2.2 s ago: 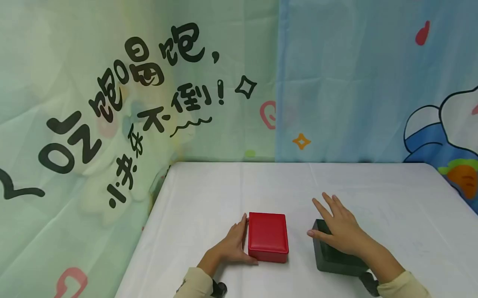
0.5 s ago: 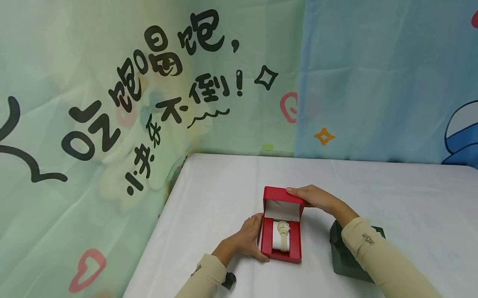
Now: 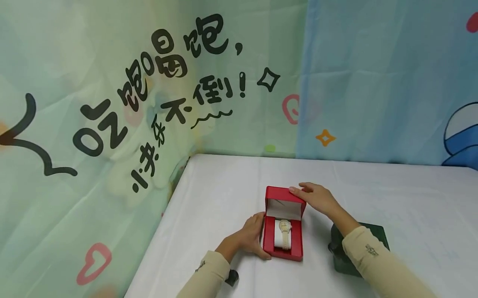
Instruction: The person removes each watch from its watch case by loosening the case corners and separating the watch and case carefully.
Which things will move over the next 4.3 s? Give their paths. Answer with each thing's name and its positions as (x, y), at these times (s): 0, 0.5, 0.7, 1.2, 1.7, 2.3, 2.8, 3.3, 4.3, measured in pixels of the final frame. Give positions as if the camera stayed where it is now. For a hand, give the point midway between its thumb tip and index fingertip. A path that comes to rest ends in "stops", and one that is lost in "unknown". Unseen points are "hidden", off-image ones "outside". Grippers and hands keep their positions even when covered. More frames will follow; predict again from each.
cream strap watch: (285, 230) (285, 230) (285, 230) (283, 231) (294, 230) (301, 232) (301, 236) (299, 236) (296, 237)
white watch cushion: (282, 234) (282, 234) (282, 234) (282, 235) (290, 233) (297, 236) (300, 241) stops
left hand: (283, 229) (282, 229) (282, 228) (282, 229) (282, 229) (289, 233) (314, 235) stops
right hand: (305, 185) (296, 227) (298, 228) (295, 228) (304, 227) (311, 231) stops

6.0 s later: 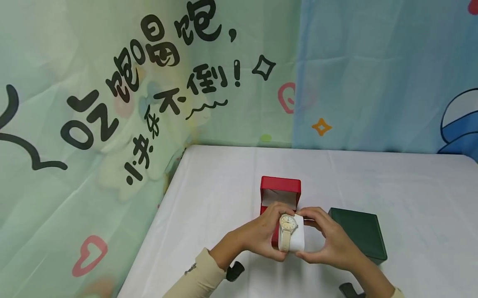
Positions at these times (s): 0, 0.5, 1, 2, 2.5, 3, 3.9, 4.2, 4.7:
cream strap watch: (287, 228) (283, 226) (281, 225) (277, 224) (239, 213) (236, 220) (227, 213) stops
white watch cushion: (294, 233) (292, 232) (290, 231) (288, 231) (295, 227) (298, 228) (278, 224) stops
left hand: (301, 227) (299, 225) (296, 225) (291, 222) (255, 202) (249, 208) (285, 216) stops
right hand: (307, 228) (305, 226) (305, 225) (304, 224) (310, 222) (313, 224) (294, 218) stops

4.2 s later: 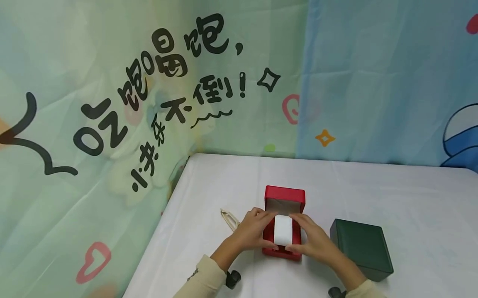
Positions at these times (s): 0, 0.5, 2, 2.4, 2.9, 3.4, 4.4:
red watch box: (284, 223) (284, 223) (282, 224) (281, 226) (281, 229) (281, 230) (282, 233)
right hand: (298, 226) (297, 229) (304, 191) (304, 197) (304, 203) (304, 214) (386, 240)

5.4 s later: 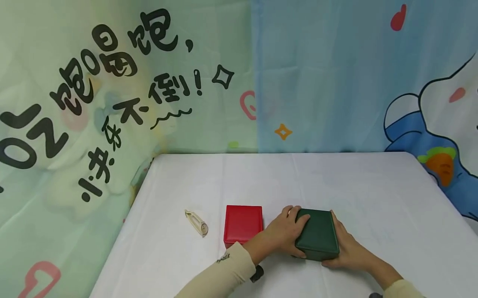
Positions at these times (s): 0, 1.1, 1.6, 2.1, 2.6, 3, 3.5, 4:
dark green watch box: (316, 234) (311, 226) stops
blue-grey strap watch: hidden (310, 230) (310, 230) (310, 230) (310, 230) (310, 230) (316, 231) (282, 223)
white watch cushion: hidden (310, 235) (310, 235) (310, 235) (311, 236) (310, 236) (314, 237) (280, 229)
left hand: (318, 229) (310, 189) (309, 189) (310, 228) (317, 228) (317, 227) (320, 228) (290, 220)

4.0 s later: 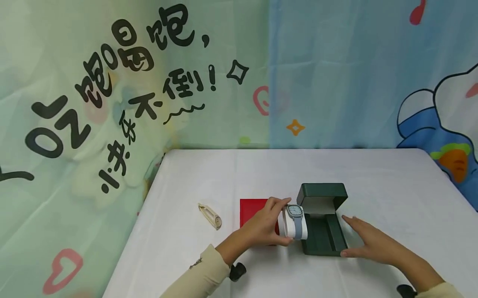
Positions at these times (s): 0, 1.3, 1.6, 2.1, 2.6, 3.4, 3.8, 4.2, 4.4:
blue-grey strap watch: (297, 218) (294, 215) (295, 212) (293, 212) (300, 209) (348, 209) (359, 210) (364, 215) (364, 221)
white watch cushion: (294, 223) (290, 221) (288, 219) (285, 218) (285, 214) (287, 213) (292, 216) stops
left hand: (305, 214) (298, 213) (296, 212) (292, 213) (292, 210) (295, 210) (300, 212) (302, 213) (304, 214)
right hand: (345, 227) (298, 214) (298, 213) (296, 211) (301, 208) (350, 202) (361, 204) (367, 212) (369, 222)

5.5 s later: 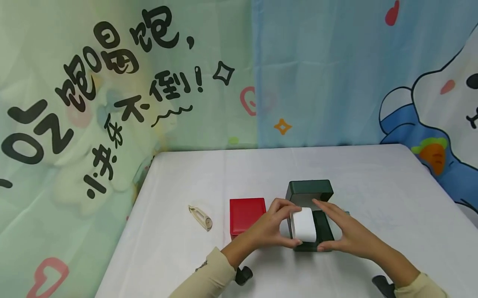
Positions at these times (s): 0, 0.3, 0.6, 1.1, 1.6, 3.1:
white watch cushion: (303, 224) (310, 222) (312, 225) (312, 229) stops
right hand: (325, 217) (322, 217) (323, 217) (321, 221) (325, 199) unknown

